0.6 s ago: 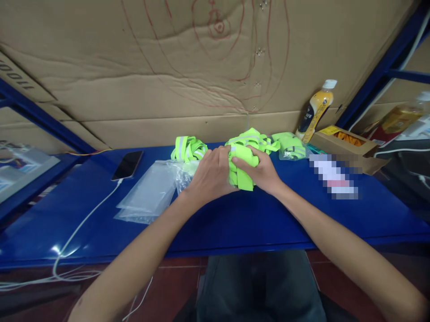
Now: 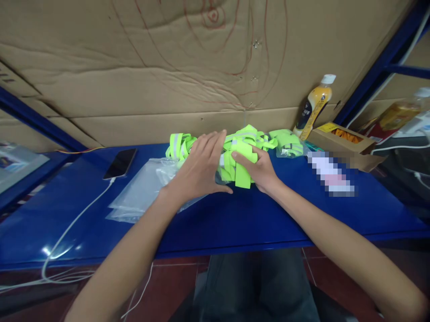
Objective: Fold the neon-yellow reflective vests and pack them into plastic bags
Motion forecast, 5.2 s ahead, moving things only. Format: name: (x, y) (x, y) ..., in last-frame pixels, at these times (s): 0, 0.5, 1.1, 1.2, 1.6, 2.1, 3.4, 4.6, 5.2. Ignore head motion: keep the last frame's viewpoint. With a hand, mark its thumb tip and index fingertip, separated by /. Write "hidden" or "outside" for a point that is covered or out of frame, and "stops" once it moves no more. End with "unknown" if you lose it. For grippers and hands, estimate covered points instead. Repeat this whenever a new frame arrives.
neon-yellow reflective vest: (238, 164) (237, 165) (238, 172) (238, 173) (238, 175) (240, 174) (240, 176) (232, 168) (222, 171)
clear plastic zip bag: (195, 183) (182, 179) (187, 179) (189, 176) (189, 174) (189, 178) (189, 174) (186, 171) (215, 175)
left hand: (234, 193)/(231, 131) (228, 182)/(224, 159) (236, 189)/(229, 163) (237, 194)/(228, 163) (238, 195)/(238, 155) (244, 194)/(236, 153) (236, 195)/(237, 156) (232, 185)/(227, 153) (226, 188)/(217, 163)
right hand: (231, 153)/(233, 151) (227, 159)/(232, 154) (229, 164)/(226, 153) (229, 164)/(229, 159) (229, 169)/(226, 163) (232, 162)/(230, 159) (232, 187)/(229, 171) (226, 180)/(233, 172) (233, 176)/(220, 172)

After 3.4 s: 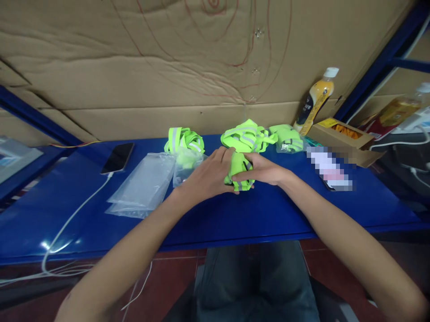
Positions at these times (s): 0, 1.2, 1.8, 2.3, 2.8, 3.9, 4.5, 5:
neon-yellow reflective vest: (239, 171) (232, 163) (221, 166) (221, 154) (224, 162) (218, 153) (217, 170) (198, 180)
clear plastic zip bag: (188, 169) (185, 166) (215, 169) (213, 160) (219, 165) (216, 157) (217, 169) (199, 181)
left hand: (235, 190)/(237, 151) (232, 180)/(227, 148) (225, 183)/(216, 158) (230, 171)/(221, 145) (236, 175)/(232, 147) (233, 167)/(228, 143) (230, 151)/(226, 142) (216, 138)/(210, 144)
right hand: (232, 181)/(229, 166) (226, 174)/(233, 166) (233, 170)/(219, 166) (230, 163)/(226, 145) (231, 163)/(225, 162) (233, 157)/(221, 147) (224, 163)/(218, 151) (217, 165)/(222, 174)

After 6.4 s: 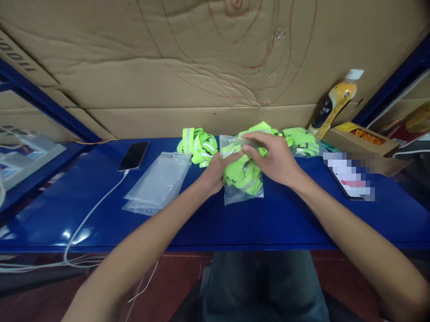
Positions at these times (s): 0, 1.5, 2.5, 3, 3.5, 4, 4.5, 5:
neon-yellow reflective vest: (243, 171) (232, 151) (235, 148) (249, 162) (243, 156) (241, 152) (244, 151) (239, 154)
clear plastic zip bag: (242, 172) (231, 147) (235, 147) (249, 161) (243, 156) (241, 151) (243, 151) (238, 153)
left hand: (247, 152)/(245, 152) (225, 129)/(226, 133) (238, 144)/(240, 142) (250, 153)/(250, 152) (255, 165)/(246, 145) (252, 163)/(243, 143) (248, 155)/(246, 139) (239, 142)/(238, 143)
right hand: (243, 145)/(246, 149) (247, 155)/(262, 169) (252, 153)/(259, 167) (261, 142)/(273, 157) (251, 155)/(258, 152) (252, 152)/(263, 164) (256, 147)/(269, 164) (252, 152)/(260, 165)

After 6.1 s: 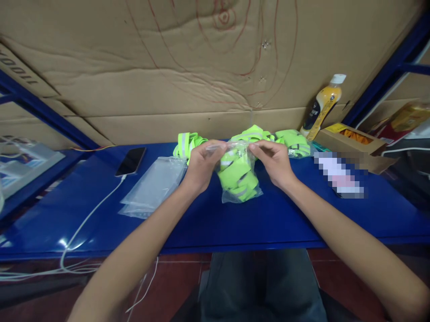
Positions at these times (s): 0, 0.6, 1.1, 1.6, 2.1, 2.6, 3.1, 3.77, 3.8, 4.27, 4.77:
neon-yellow reflective vest: (238, 173) (246, 171) (246, 172) (246, 175) (246, 177) (244, 183) (246, 184) (244, 182) (244, 182) (236, 163) (290, 133)
clear plastic zip bag: (239, 172) (246, 168) (245, 170) (246, 174) (246, 176) (245, 183) (246, 183) (244, 181) (244, 181) (234, 158) (290, 131)
left hand: (230, 145)/(229, 148) (228, 145)/(224, 151) (231, 147)/(225, 153) (236, 151)/(230, 154) (237, 153)/(230, 157) (241, 156)/(236, 161) (239, 156)/(235, 163) (231, 148)/(231, 155) (231, 147)/(232, 155) (225, 143)/(229, 148) (234, 155)/(233, 155)
right hand: (248, 146)/(249, 152) (259, 140)/(258, 144) (255, 142)/(255, 146) (248, 145)/(250, 151) (247, 146)/(249, 150) (240, 155)/(242, 154) (240, 154)/(243, 155) (250, 144)/(245, 157) (251, 143)/(245, 156) (230, 167)/(238, 152) (287, 128)/(302, 129)

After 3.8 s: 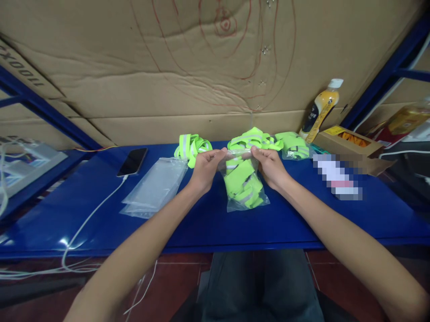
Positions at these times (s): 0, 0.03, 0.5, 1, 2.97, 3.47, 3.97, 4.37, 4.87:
neon-yellow reflective vest: (243, 182) (243, 182) (236, 164) (290, 135) (273, 136) stops
clear plastic zip bag: (243, 182) (243, 181) (234, 159) (289, 132) (271, 126) stops
neon-yellow reflective vest: (254, 140) (254, 140) (254, 140) (254, 140) (254, 140) (254, 140) (254, 140) (244, 152) (259, 133)
left hand: (231, 149)/(231, 156) (231, 148)/(232, 156) (225, 144)/(229, 149) (234, 156)/(233, 156) (229, 158)/(227, 161) (229, 158)/(227, 161) unknown
right hand: (250, 145)/(245, 158) (250, 145)/(245, 157) (230, 168)/(238, 153) (286, 130)/(301, 131) unknown

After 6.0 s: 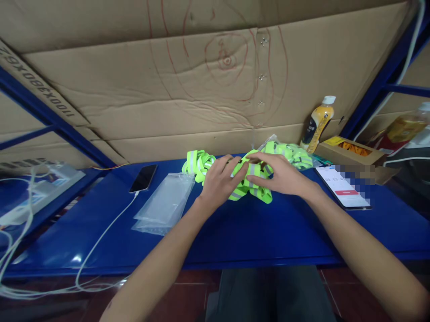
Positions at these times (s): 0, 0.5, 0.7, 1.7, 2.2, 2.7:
neon-yellow reflective vest: (249, 178) (252, 175) (251, 175) (259, 179) (258, 178) (250, 174)
left hand: (234, 172)/(246, 165) (243, 181)/(245, 154) (250, 179)/(252, 165) (254, 184)/(260, 170) (249, 183)/(254, 171) (251, 184)/(254, 172)
right hand: (250, 177)/(248, 161) (257, 173)/(257, 167) (259, 170)/(253, 167) (256, 167)/(253, 168) (253, 172)/(248, 166) (254, 185)/(254, 171)

